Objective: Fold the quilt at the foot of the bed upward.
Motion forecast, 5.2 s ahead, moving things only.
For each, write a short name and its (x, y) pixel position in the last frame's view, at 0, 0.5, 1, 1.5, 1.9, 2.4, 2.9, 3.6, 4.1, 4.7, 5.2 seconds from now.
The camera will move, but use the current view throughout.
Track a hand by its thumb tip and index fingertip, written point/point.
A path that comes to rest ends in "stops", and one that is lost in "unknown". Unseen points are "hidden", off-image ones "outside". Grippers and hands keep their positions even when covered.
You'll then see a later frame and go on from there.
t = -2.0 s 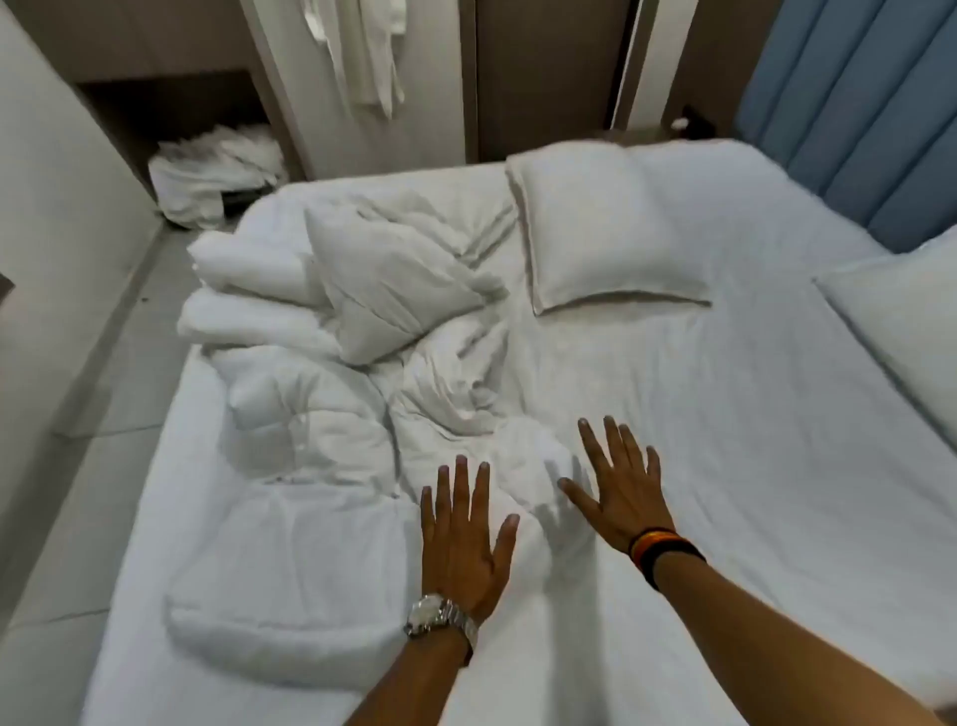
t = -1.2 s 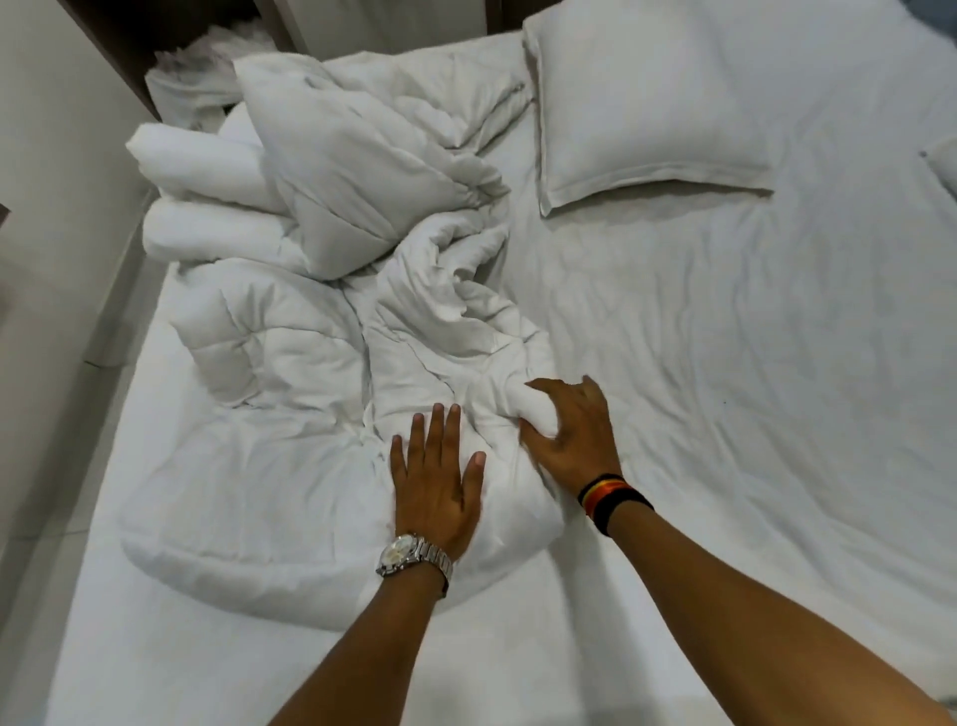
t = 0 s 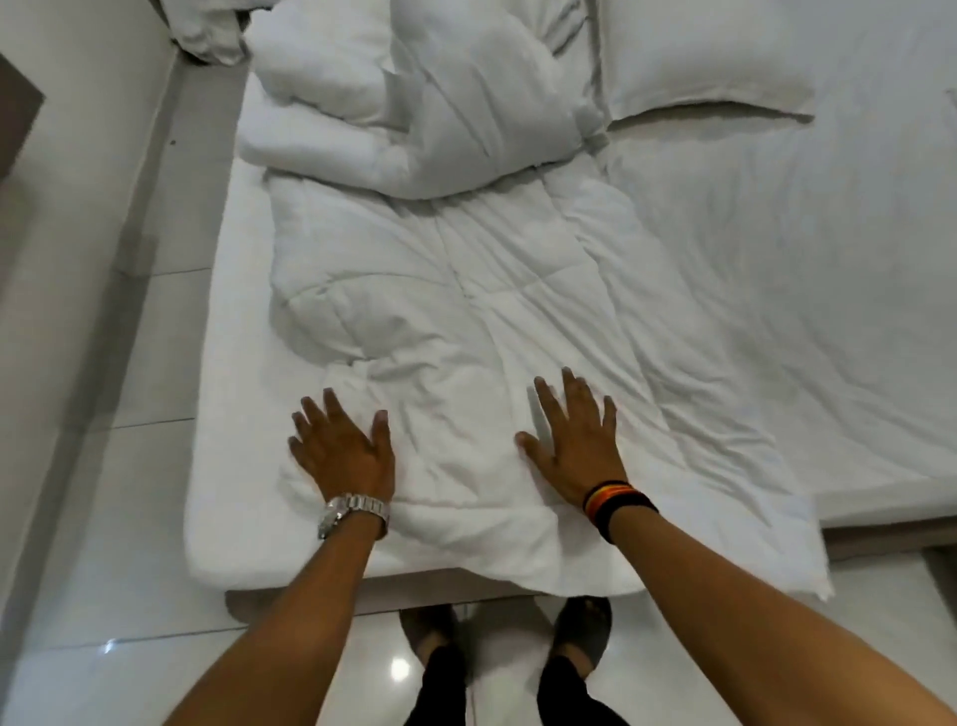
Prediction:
white quilt: (464, 247) (387, 276) (382, 326) (418, 320) (474, 310) (432, 294) (393, 284) (358, 251) (345, 172) (328, 82) (330, 18)
left hand: (380, 412)/(328, 397) (264, 509)/(216, 502) (296, 592)/(249, 561) (516, 497)/(490, 449) (575, 521)/(535, 467) (285, 449)/(229, 447) (230, 430)/(193, 443) (235, 292)/(230, 317) (167, 97)/(169, 126) outside outside
right hand: (522, 431)/(544, 377) (395, 461)/(423, 400) (441, 565)/(464, 502) (627, 481)/(698, 443) (692, 540)/(728, 531) (433, 442)/(454, 388) (329, 448)/(359, 402) (279, 321)/(314, 295) (246, 144)/(289, 120) (267, 48)/(307, 34) outside

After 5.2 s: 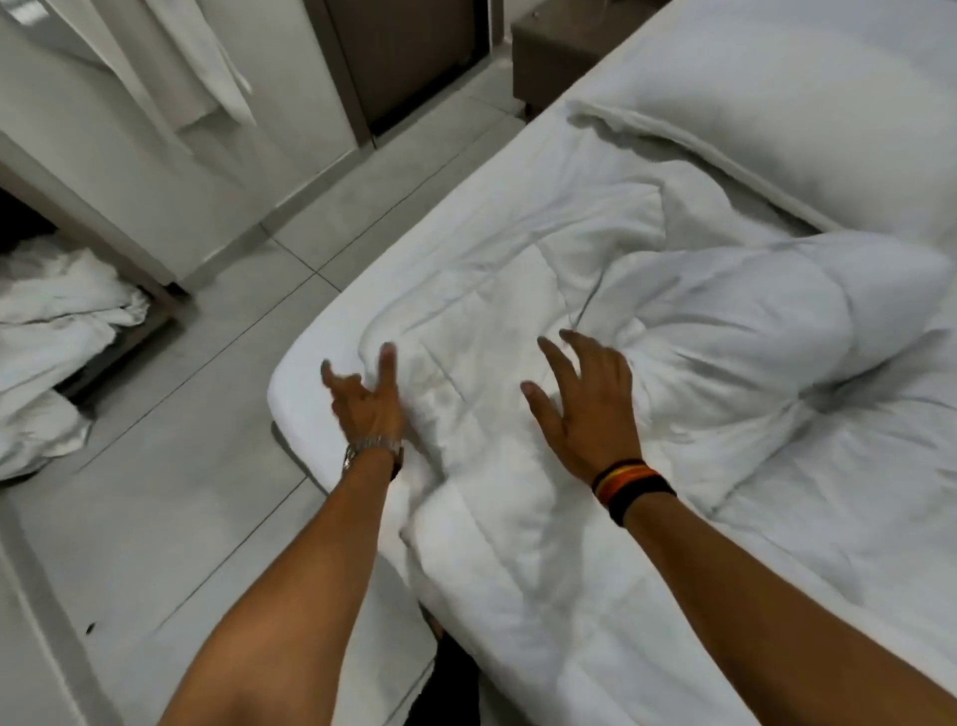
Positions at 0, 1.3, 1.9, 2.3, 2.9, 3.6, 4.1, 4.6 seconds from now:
white quilt: (673, 449) (436, 295) (409, 299) (405, 279) (516, 271) (480, 244) (425, 260) (418, 259)
left hand: (384, 339)/(324, 364) (355, 214)/(355, 219) (291, 224)/(269, 199) (382, 174)/(388, 151) (487, 215)/(529, 197) (470, 161)/(504, 144) (410, 227)/(446, 218) (383, 225)/(422, 223)
right hand: (531, 380)/(549, 341) (358, 275)/(405, 257) (324, 268)/(368, 256) (375, 213)/(415, 216) (458, 212)/(494, 227) (404, 223)/(425, 250) (316, 305)/(271, 363) (267, 308)/(250, 353)

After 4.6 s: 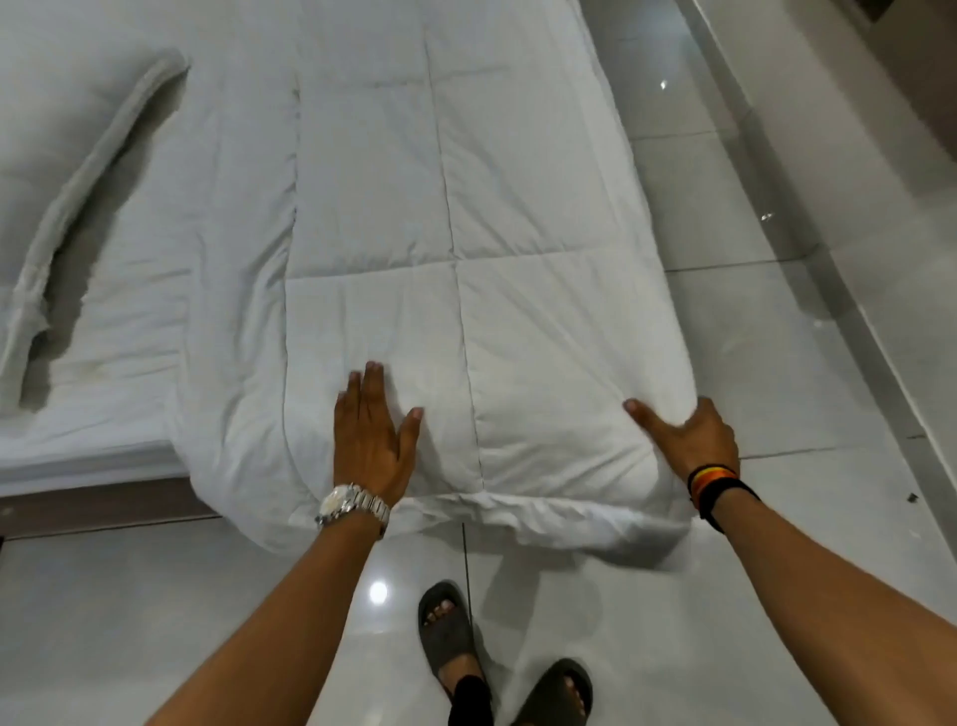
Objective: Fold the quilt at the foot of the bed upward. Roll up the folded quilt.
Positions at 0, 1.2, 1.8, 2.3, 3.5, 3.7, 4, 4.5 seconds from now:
white quilt: (441, 254) (443, 328) (379, 165) (366, 15) (368, 193) (326, 116) outside (363, 91)
left hand: (414, 409)/(374, 367) (306, 503)/(334, 483) (49, 437)/(61, 489) (139, 144)/(119, 197) unknown
right hand: (633, 398)/(676, 409) (597, 475)/(569, 473) (696, 413)/(731, 442) (606, 160)/(596, 190) (609, 394)/(646, 460) (608, 311)/(614, 363) (598, 2)/(575, 50) (495, 112)/(507, 181)

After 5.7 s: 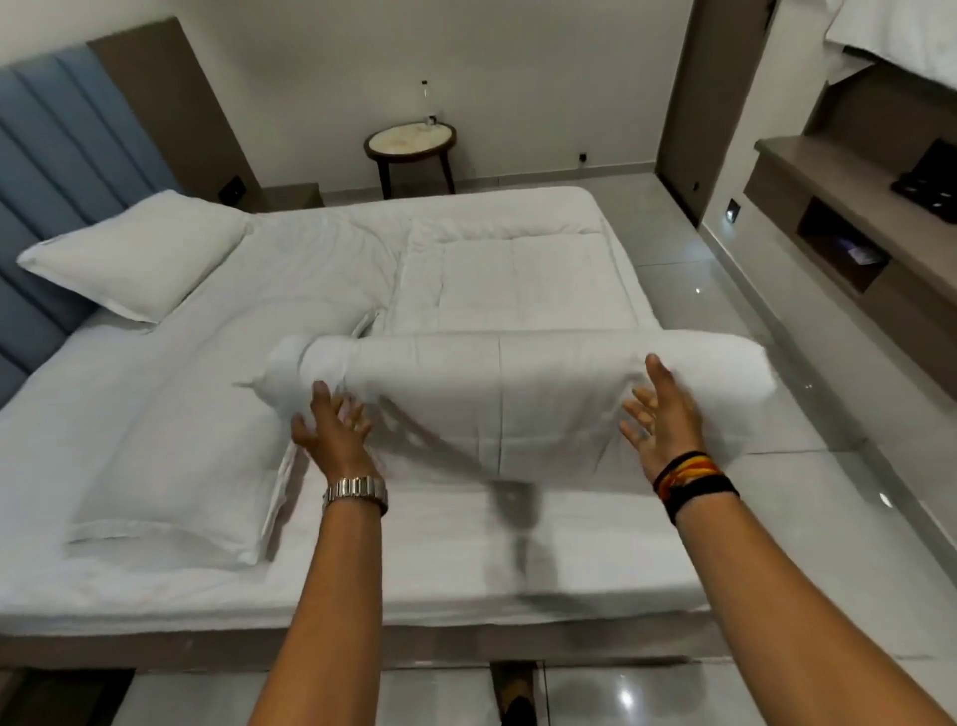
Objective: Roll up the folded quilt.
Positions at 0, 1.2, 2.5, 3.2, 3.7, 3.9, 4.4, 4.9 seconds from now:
white quilt: (508, 374) (498, 343) (523, 335) (520, 339) (516, 325) (515, 323) (512, 331) (511, 330)
left hand: (325, 385)/(304, 412) (412, 380)/(353, 389) (498, 330)/(479, 306) (491, 328)/(472, 311) (507, 333)/(491, 307) (488, 295)/(468, 279) (478, 307)/(460, 289) (477, 332)/(448, 330)
right hand: (648, 358)/(652, 369) (582, 374)/(628, 354) (559, 312)/(580, 292) (549, 319)/(567, 305) (549, 330)/(568, 317) (546, 303)/(560, 282) (544, 312)/(556, 293) (597, 308)/(618, 290)

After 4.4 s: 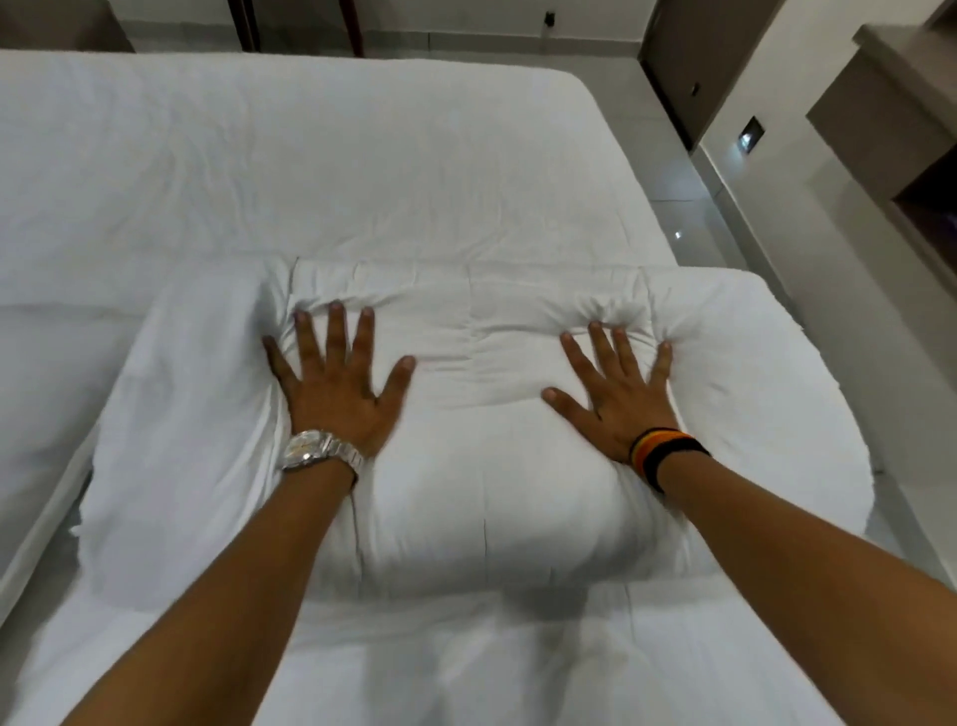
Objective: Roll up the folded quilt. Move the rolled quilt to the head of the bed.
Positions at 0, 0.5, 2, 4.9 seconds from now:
white quilt: (478, 427) (480, 446) outside outside
left hand: (403, 366)/(361, 316) (401, 555)/(321, 507) outside unknown
right hand: (550, 390)/(569, 335) (694, 432)/(727, 373) outside outside

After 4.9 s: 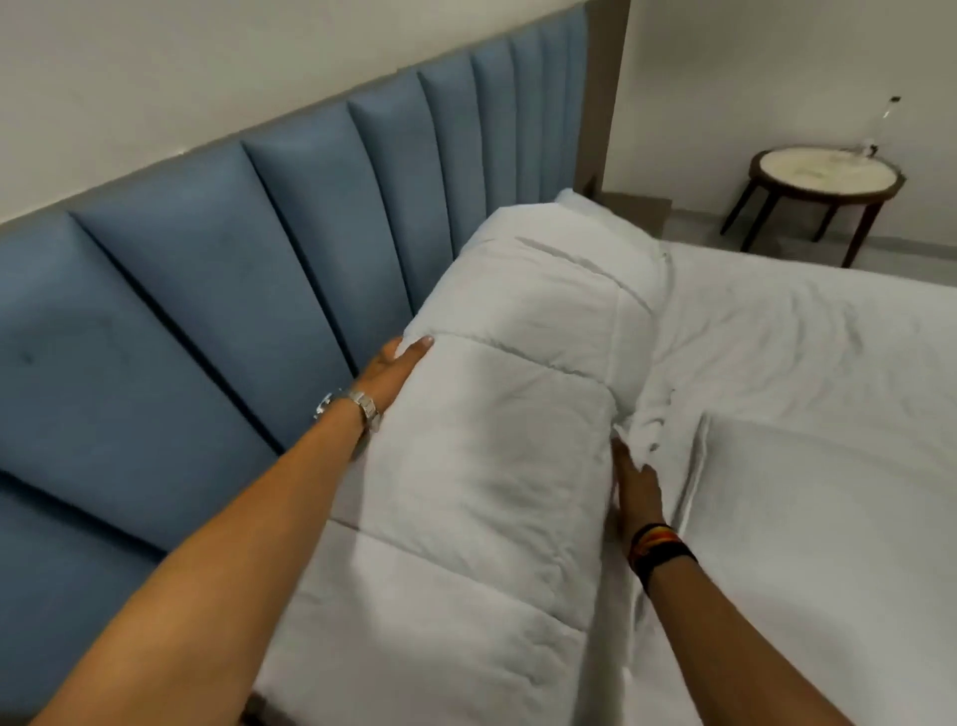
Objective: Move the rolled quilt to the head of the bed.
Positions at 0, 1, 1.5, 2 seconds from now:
white quilt: (486, 449) (430, 480) stops
white pillow: (808, 584) (787, 661) (787, 676) (719, 519)
left hand: (436, 331)/(416, 337) (618, 577)/(611, 529) (774, 592)/(677, 561) (788, 360)/(672, 339)
right hand: (609, 434)/(627, 456) (786, 648)/(848, 634) outside (933, 518)/(911, 507)

